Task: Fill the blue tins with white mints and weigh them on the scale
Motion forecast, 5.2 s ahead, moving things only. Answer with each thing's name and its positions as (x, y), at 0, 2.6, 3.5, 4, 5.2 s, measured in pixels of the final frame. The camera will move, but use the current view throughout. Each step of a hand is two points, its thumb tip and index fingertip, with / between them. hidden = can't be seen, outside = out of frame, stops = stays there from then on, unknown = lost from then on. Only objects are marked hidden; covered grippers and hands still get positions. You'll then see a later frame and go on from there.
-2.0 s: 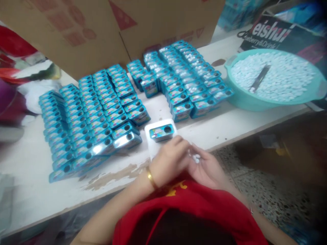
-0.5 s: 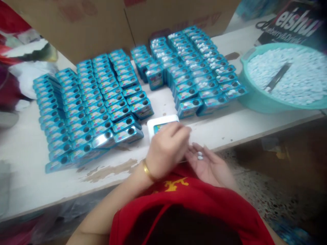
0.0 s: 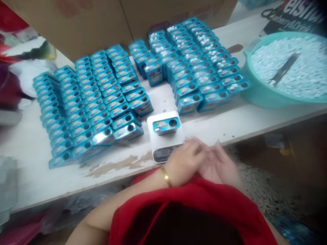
blue mint tin: (166, 126) (166, 126) (166, 126) (166, 126) (97, 160)
handful of white mints: hidden hidden (174, 122) (201, 122) hidden
left hand: (203, 157)/(204, 154) (128, 136)/(131, 129) (134, 152)/(137, 146) (134, 150)/(137, 145) (100, 165)/(100, 150)
right hand: (212, 142)/(194, 138) (298, 77)/(303, 79) (174, 122)/(173, 125) (202, 123)/(199, 118) unknown

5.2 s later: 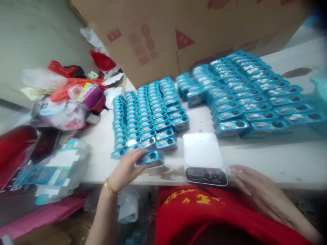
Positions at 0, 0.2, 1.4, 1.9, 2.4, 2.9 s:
blue mint tin: (149, 159) (135, 159) hidden (136, 159) stops
blue mint tin: (196, 97) (196, 97) (206, 131) (206, 142) stops
handful of white mints: hidden hidden hidden (251, 183) (258, 177) (217, 138)
left hand: (150, 164)/(151, 153) (136, 164)/(135, 156) (211, 132)/(204, 133) (212, 145)/(207, 138) (179, 152)/(178, 147) (193, 147)/(195, 142)

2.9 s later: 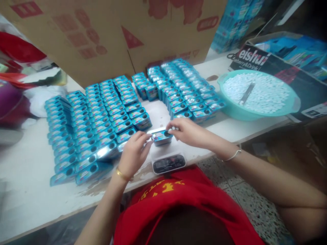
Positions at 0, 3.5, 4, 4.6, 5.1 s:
blue mint tin: (151, 91) (149, 73) (163, 131) (161, 135) (161, 135)
long metal scoop: (247, 93) (245, 89) (237, 92) stops
left hand: (153, 142)/(154, 137) (151, 76)/(148, 77) (167, 133)/(163, 133) (142, 156)/(142, 151) (143, 165)/(143, 163)
right hand: (170, 131)/(167, 133) (235, 102)/(243, 101) unknown

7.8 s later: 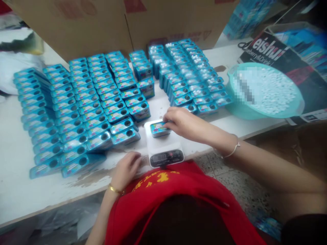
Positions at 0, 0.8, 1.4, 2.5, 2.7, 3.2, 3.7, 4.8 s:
handful of white mints: hidden (193, 133) hidden hidden hidden (198, 138) hidden (186, 134)
left hand: (141, 158)/(142, 159) (142, 158)/(142, 158) (141, 158)/(141, 158) (142, 158)/(141, 158) (141, 158)/(141, 158) (142, 157)/(141, 156) (166, 140)/(163, 117) (166, 132)/(169, 124)
right hand: (164, 124)/(165, 127) (193, 131)/(192, 132) (173, 116)/(171, 120) (169, 122)/(170, 123) (187, 119)/(185, 124) (198, 135)/(198, 133) (195, 135)/(193, 134) (185, 127)/(181, 129)

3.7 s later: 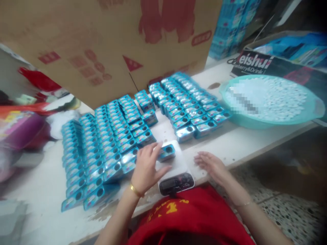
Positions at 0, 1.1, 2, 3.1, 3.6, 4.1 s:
blue mint tin: (165, 153) (168, 150) (173, 149) (152, 120) stops
blue mint tin: (146, 103) (146, 103) (146, 103) (146, 99) (168, 149) (165, 153)
left hand: (169, 165)/(162, 144) (168, 157)/(170, 149) (173, 154)/(171, 144) (149, 100)/(147, 100) (170, 152)/(168, 149) (145, 160)/(142, 153)
right hand: (200, 155)/(199, 153) (184, 150)/(180, 153) (189, 142)/(183, 137) (203, 147)/(199, 145) (203, 161)/(200, 157) (207, 173)/(205, 169)

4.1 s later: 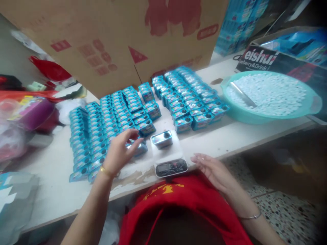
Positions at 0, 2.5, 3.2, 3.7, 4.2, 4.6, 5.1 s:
handful of white mints: hidden hidden hidden (177, 128) (185, 133) (191, 136) (198, 148)
left hand: (143, 140)/(140, 135) (146, 156)/(146, 153) (146, 159)/(146, 157) (147, 158)/(147, 156) (148, 158)/(148, 155) (147, 157)/(147, 156) (149, 150)/(149, 148)
right hand: (198, 157)/(197, 155) (269, 100)/(271, 100) (166, 133)/(165, 131) (174, 126)/(173, 126) (166, 132)/(166, 132) (189, 130)/(186, 133) (196, 142)/(196, 142)

